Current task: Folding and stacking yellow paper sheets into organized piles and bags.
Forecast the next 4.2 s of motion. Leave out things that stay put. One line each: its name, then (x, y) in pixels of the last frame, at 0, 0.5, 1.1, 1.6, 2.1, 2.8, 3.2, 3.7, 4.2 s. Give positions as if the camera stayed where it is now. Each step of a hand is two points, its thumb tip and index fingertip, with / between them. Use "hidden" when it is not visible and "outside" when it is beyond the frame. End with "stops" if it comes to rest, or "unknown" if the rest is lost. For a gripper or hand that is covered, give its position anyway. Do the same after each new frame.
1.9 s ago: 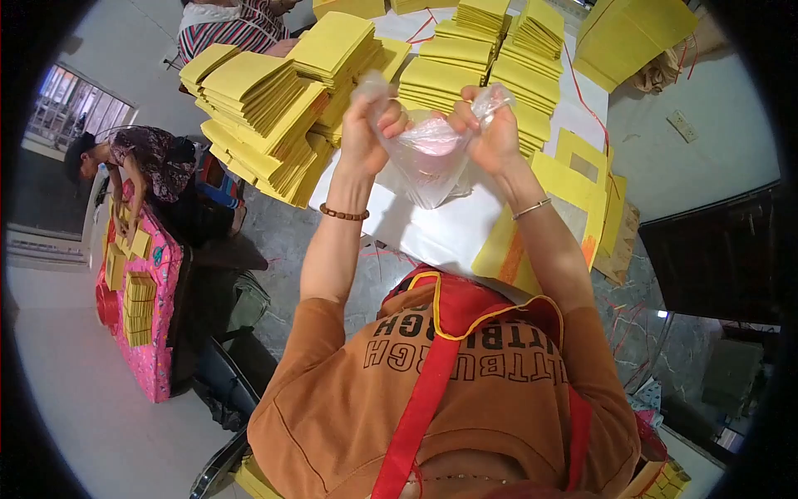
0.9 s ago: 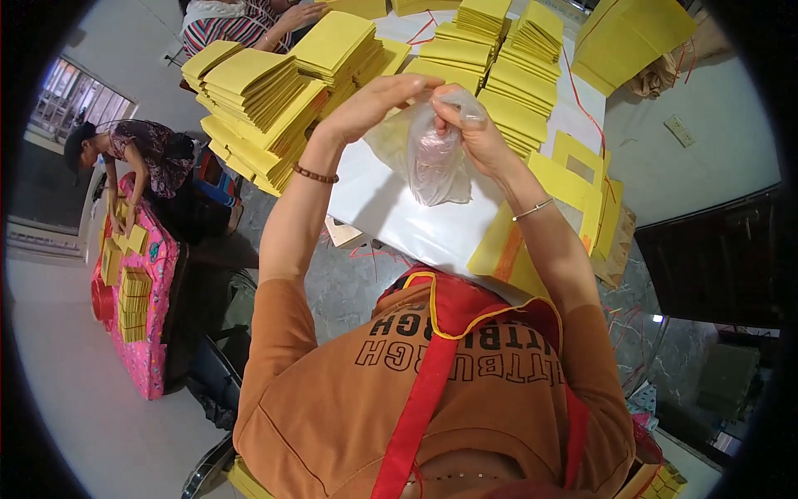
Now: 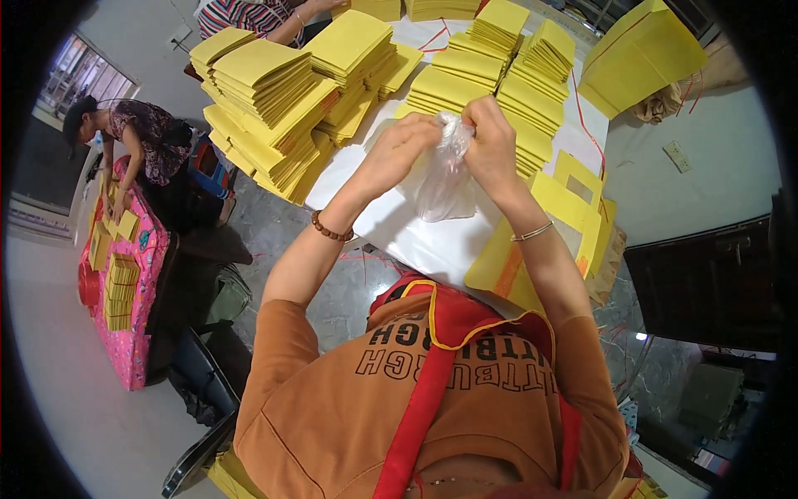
clear plastic bag with pink item: (443, 175) (442, 171) (450, 173) (443, 179) (437, 155) (701, 234) (690, 227) (673, 169) (640, 146)
left hand: (436, 137)/(438, 141) (442, 110)/(427, 116) (440, 125)/(438, 120) (448, 178)/(448, 136) (426, 95)/(422, 89) (730, 196)/(728, 192) (717, 213)/(712, 210) (679, 138)/(678, 134) (643, 122)/(646, 115)
right hand: (455, 124)/(469, 121) (465, 155)/(481, 158) (472, 144)/(467, 134) (440, 136)/(442, 128) (435, 105)/(446, 77) (681, 253)/(700, 202) (671, 229)/(676, 185) (670, 145)/(667, 129) (634, 128)/(638, 120)

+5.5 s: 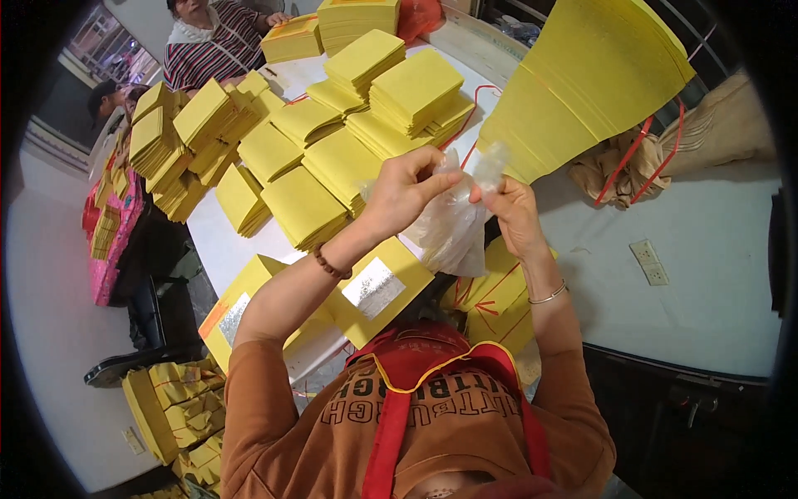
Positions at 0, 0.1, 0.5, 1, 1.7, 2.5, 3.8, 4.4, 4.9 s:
left hand: (451, 178)/(448, 179) (459, 189)/(453, 181) (481, 186)/(484, 170) (475, 193)/(459, 200) (444, 210)/(475, 180) (448, 167)/(448, 174) (467, 171)/(465, 165) (444, 194)/(461, 165) (454, 204)/(474, 176)
right hand: (482, 198)/(474, 194) (471, 196)/(470, 188) (472, 205)/(473, 197) (492, 180)/(502, 178) (476, 196)/(480, 188) (471, 174)/(462, 161) (459, 179)/(445, 193) (454, 218)/(454, 208) (476, 213)/(475, 205)

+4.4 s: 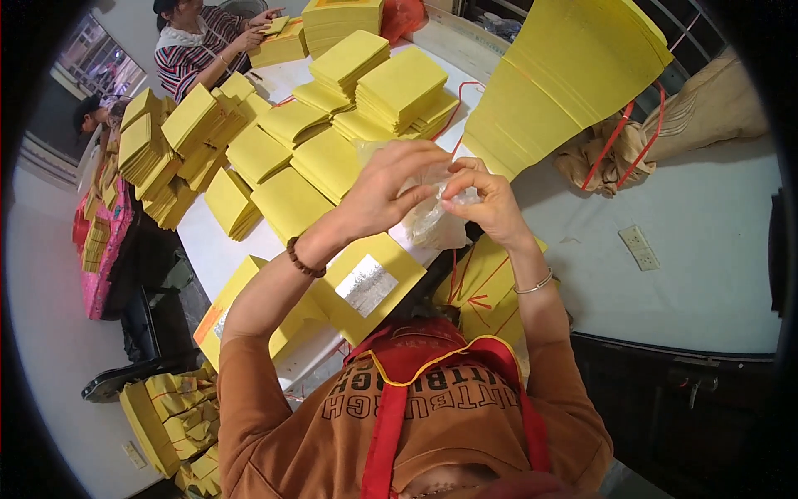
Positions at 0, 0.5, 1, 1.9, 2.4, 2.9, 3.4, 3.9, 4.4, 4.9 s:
clear plastic bag with pink item: (430, 212) (435, 209) (435, 211) (434, 199) (489, 214) (537, 211) (595, 147) (617, 121) hidden hidden
left hand: (433, 185)/(448, 156) (443, 195)/(461, 167) (449, 187)/(450, 181) (456, 197)/(452, 189) (462, 218)/(468, 171) (447, 199)/(441, 172) (436, 252)/(439, 221) unknown
right hand: (443, 209)/(443, 200) (465, 203)/(464, 195) (469, 199)/(468, 190) (412, 223)/(429, 185) (478, 236)/(493, 206) (537, 217)/(550, 207) (586, 145)/(602, 142) (608, 107)/(615, 107) (588, 92)/(603, 95) (585, 80)/(601, 86)

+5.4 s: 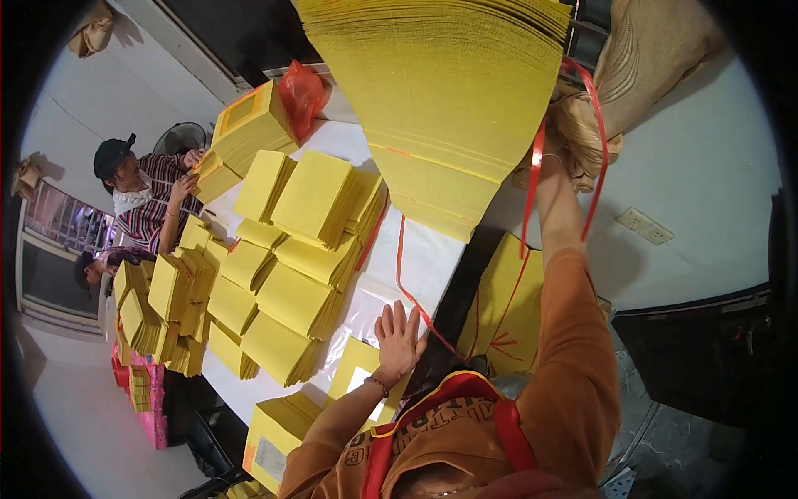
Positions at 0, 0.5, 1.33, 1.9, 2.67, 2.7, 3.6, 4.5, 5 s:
stack of yellow sheets with silver foil and orange marks: (277, 443) (277, 443) (277, 443) (277, 443) (300, 440) (305, 439) (291, 447) (299, 443) (253, 466)
left hand: (424, 337)/(415, 308) (427, 333)/(417, 305) (351, 403)/(359, 379) (231, 458)/(239, 456) (280, 441)/(286, 441) (279, 442)/(286, 442) (271, 407)/(289, 395) (283, 412)/(296, 418) (247, 461)/(249, 454)
right hand: (515, 97)/(534, 93) (553, 136)/(553, 125) (463, 320)/(459, 311) (403, 427)/(402, 421) (399, 443)/(400, 436) (402, 445)/(405, 437) (338, 459)/(339, 447) (342, 461)/(352, 449) (297, 476)/(299, 468)

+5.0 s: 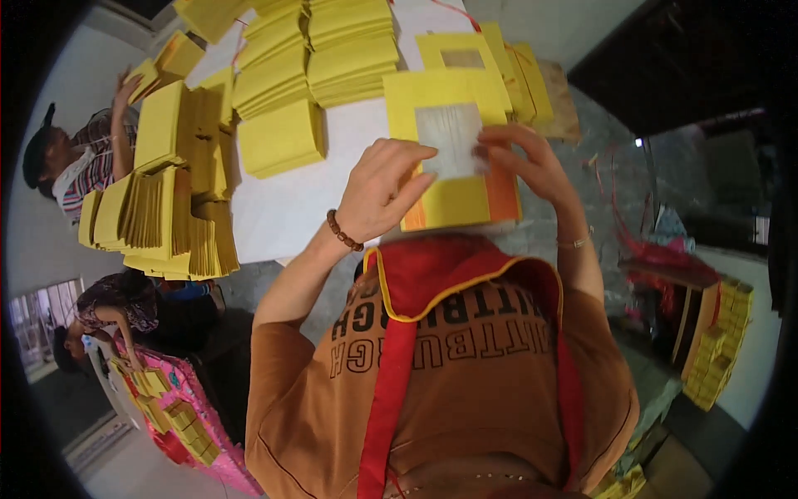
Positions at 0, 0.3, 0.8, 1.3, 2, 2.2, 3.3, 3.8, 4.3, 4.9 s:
left hand: (427, 176)/(426, 148) (443, 225)/(458, 185) (443, 191)/(450, 171) (435, 204)/(437, 166) (448, 226)/(454, 195) (443, 223)/(455, 198) (439, 179)/(435, 184) (435, 181)/(435, 185) (453, 223)/(476, 196) (455, 221)/(470, 192)
right hand: (498, 151)/(490, 139) (495, 139)/(480, 134) (535, 125)/(488, 123) (565, 136)/(524, 92) (527, 160)/(490, 152) (530, 157)/(488, 156) (529, 167)/(488, 150) (505, 177)/(487, 153) (500, 169)/(487, 153) (500, 163)/(485, 156)

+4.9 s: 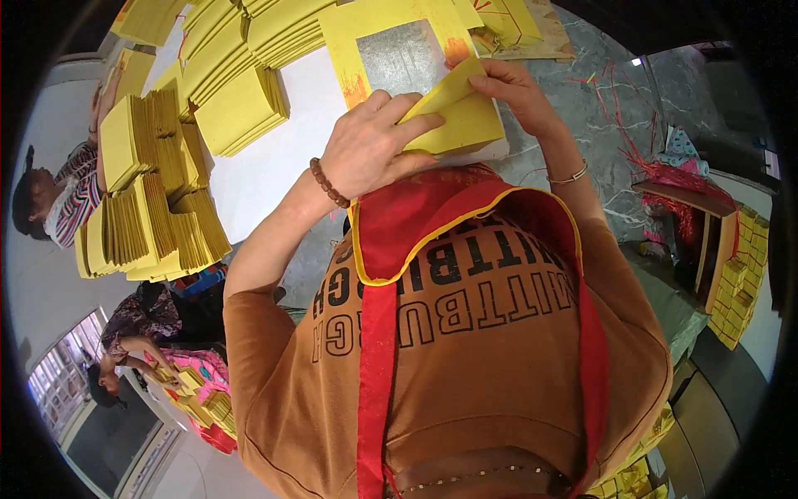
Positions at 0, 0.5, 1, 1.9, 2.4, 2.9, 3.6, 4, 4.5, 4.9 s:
thin bunch of yellow sheets with silver foil: (424, 90) (426, 88) (424, 88) (414, 78) (413, 95) (411, 65) (409, 59) (406, 64) (410, 66) (403, 66)
left hand: (428, 156)/(439, 120) (417, 145)/(432, 125) (420, 155)/(434, 127) (354, 130)/(386, 104) (366, 147)/(378, 124) (364, 71)/(368, 79) (382, 84)/(377, 49) (435, 145)/(444, 80) (422, 111)/(419, 72) (424, 88)/(425, 52)
right hand: (471, 81)/(453, 77) (476, 89)/(460, 83) (475, 87)/(461, 79) (475, 103)/(460, 82) (480, 136)/(468, 121) (467, 76)/(468, 49) (458, 72)/(455, 55) (459, 70)/(461, 47) (437, 131)/(435, 79) (462, 91)/(452, 53)

